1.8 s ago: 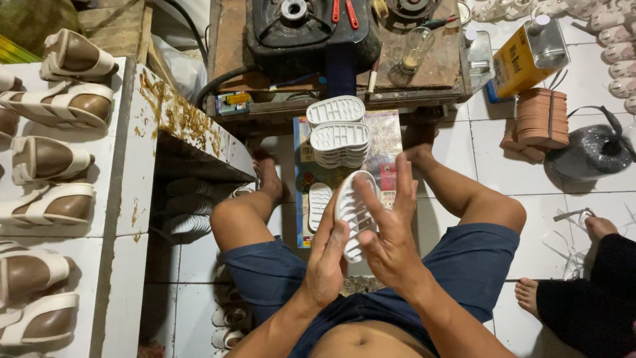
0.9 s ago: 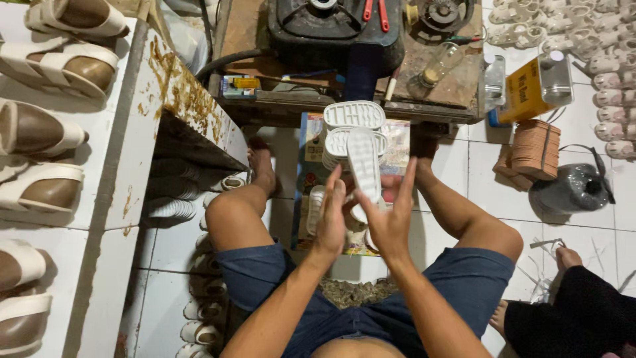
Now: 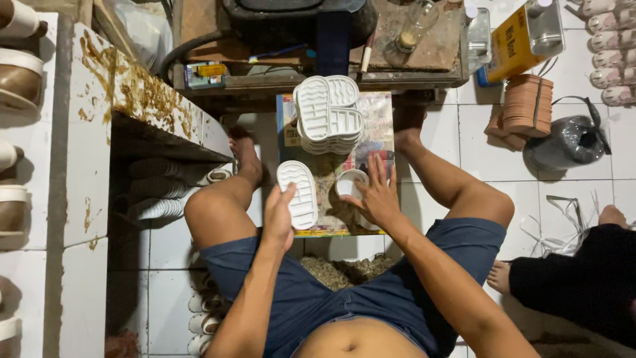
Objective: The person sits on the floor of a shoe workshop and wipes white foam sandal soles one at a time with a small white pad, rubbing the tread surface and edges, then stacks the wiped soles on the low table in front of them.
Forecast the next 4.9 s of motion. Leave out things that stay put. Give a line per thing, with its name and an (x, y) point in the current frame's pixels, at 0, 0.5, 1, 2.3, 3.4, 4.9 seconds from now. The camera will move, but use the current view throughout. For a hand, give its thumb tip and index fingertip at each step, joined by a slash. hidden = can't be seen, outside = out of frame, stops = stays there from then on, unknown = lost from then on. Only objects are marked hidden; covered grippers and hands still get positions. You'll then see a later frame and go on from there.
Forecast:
white foam sandal sole: (298, 195) (341, 217) (344, 189) (347, 227) (357, 202) (344, 225)
left hand: (294, 185)/(302, 178) (342, 233)/(345, 192) (352, 203)/(349, 172) (352, 239)/(356, 202) (320, 183)/(357, 169) (323, 223)/(325, 178)
right hand: (339, 199)/(354, 179) (382, 242)/(374, 205) (356, 257)/(362, 213) (385, 275)/(366, 213) (364, 244)/(343, 205) (348, 248)/(353, 182)

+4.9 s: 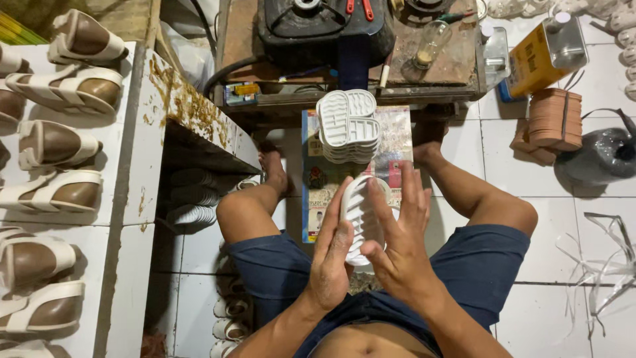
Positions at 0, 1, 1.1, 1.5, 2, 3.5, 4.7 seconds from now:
white foam sandal sole: (362, 219) (372, 117) stops
left hand: (344, 222)/(347, 183) (346, 207)/(346, 199) (341, 215)/(341, 220) (343, 205)/(342, 219) (346, 195)/(347, 212) (296, 171)/(301, 183) (220, 218)/(222, 217)
right hand: (367, 245)/(372, 186) (362, 155)/(404, 117) (361, 155)/(393, 119) (392, 206)/(418, 169) (365, 211)/(383, 165) (360, 205)/(380, 158) (371, 220)/(386, 182)

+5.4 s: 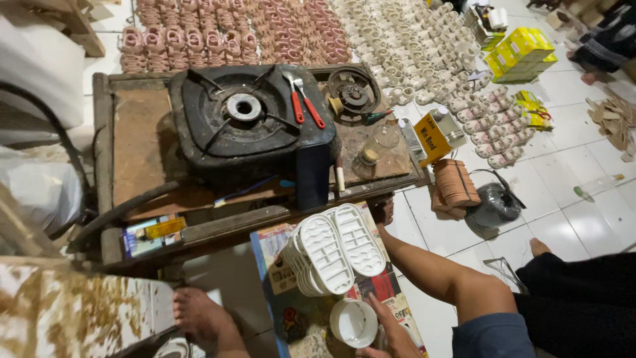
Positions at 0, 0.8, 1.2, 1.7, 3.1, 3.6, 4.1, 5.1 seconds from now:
small stack of white soles: hidden hidden (276, 341) (289, 350) outside stops
white foam sandal sole: hidden hidden (265, 326) (285, 342) outside outside (419, 337) outside
left hand: (202, 292)/(192, 297) (205, 282)/(187, 289) (268, 321)/(278, 311) (289, 342)/(258, 313) outside/(410, 341) outside/(432, 336) outside/(413, 321) outside
right hand: (354, 353)/(361, 298) (309, 335)/(322, 277) (324, 325)/(338, 266) (309, 343)/(305, 302) outside outside outside outside/(367, 335)

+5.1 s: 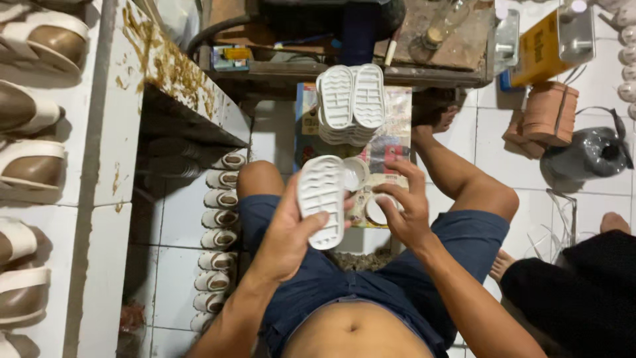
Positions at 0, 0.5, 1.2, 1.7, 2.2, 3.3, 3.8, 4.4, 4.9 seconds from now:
white foam sandal sole: (322, 201) (392, 221) (423, 194) (388, 176) (408, 209) (388, 224) (342, 196) (355, 81) (353, 79)
left hand: (326, 216)/(325, 172) (376, 228)/(382, 178) (392, 189)/(393, 135) (372, 183)/(368, 137) (359, 167)/(385, 138) (347, 210)/(358, 171) (315, 177)/(350, 167) (331, 58)/(319, 49) (320, 185)/(306, 151)
right hand: (375, 201)/(376, 189) (401, 238)/(392, 191) (399, 270)/(399, 217) (391, 258)/(378, 213) (353, 241)/(377, 172) (373, 240)/(377, 175) (345, 284)/(340, 227) (389, 72)/(400, 63) (348, 206)/(373, 159)

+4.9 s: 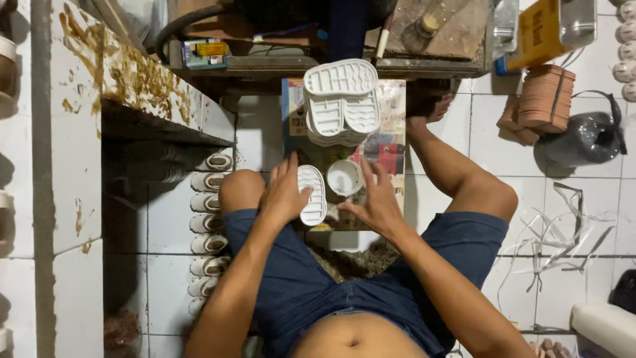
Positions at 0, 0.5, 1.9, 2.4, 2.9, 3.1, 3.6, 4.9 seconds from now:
white foam sandal sole: (311, 194) (299, 208) (393, 240) (278, 212) (292, 224) (338, 241) (371, 248) (347, 222)
left hand: (310, 183)/(293, 148) (298, 193)/(303, 181) (376, 205)/(369, 167) (278, 179)/(269, 156) (295, 208)/(299, 189) (338, 235)/(338, 201) (364, 229)/(362, 185) (328, 169)/(353, 144)
right hand: (340, 206)/(365, 156) (335, 198)/(342, 169) (378, 261)/(384, 213) (338, 205)/(342, 178) (352, 205)/(364, 190) (387, 247)/(378, 210) (387, 268)/(381, 216) (332, 259)/(338, 195)

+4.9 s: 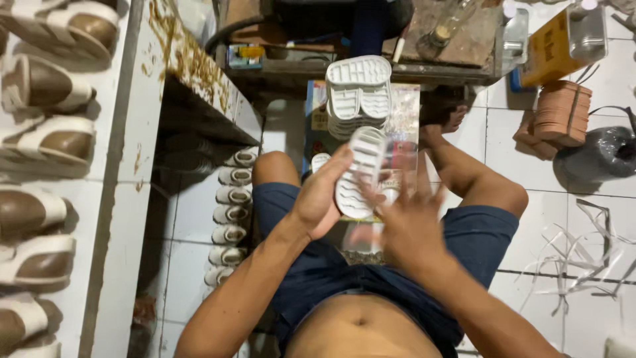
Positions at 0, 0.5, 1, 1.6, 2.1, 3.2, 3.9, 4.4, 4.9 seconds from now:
white foam sandal sole: (360, 173) (369, 172) (375, 183) (363, 166) (364, 103) stops
white foam sandal sole: (320, 163) (320, 163) (320, 163) (320, 163) (320, 163) (325, 163) (393, 145) (398, 120) (295, 153)
left hand: (347, 150)/(370, 133) (351, 145)/(374, 126) (352, 181)/(361, 145) (334, 147)/(347, 143) (333, 111)/(309, 97) (329, 182)/(332, 165) (379, 191)/(381, 158) (365, 165)/(366, 134) (294, 171)/(295, 151)
right hand: (346, 237)/(354, 178) (347, 231)/(356, 174) (373, 212)/(383, 154) (412, 164)/(407, 145) (400, 121)/(421, 103) (371, 193)/(382, 189) (399, 234)/(397, 189) (387, 213)/(363, 192) (354, 190)/(370, 187)

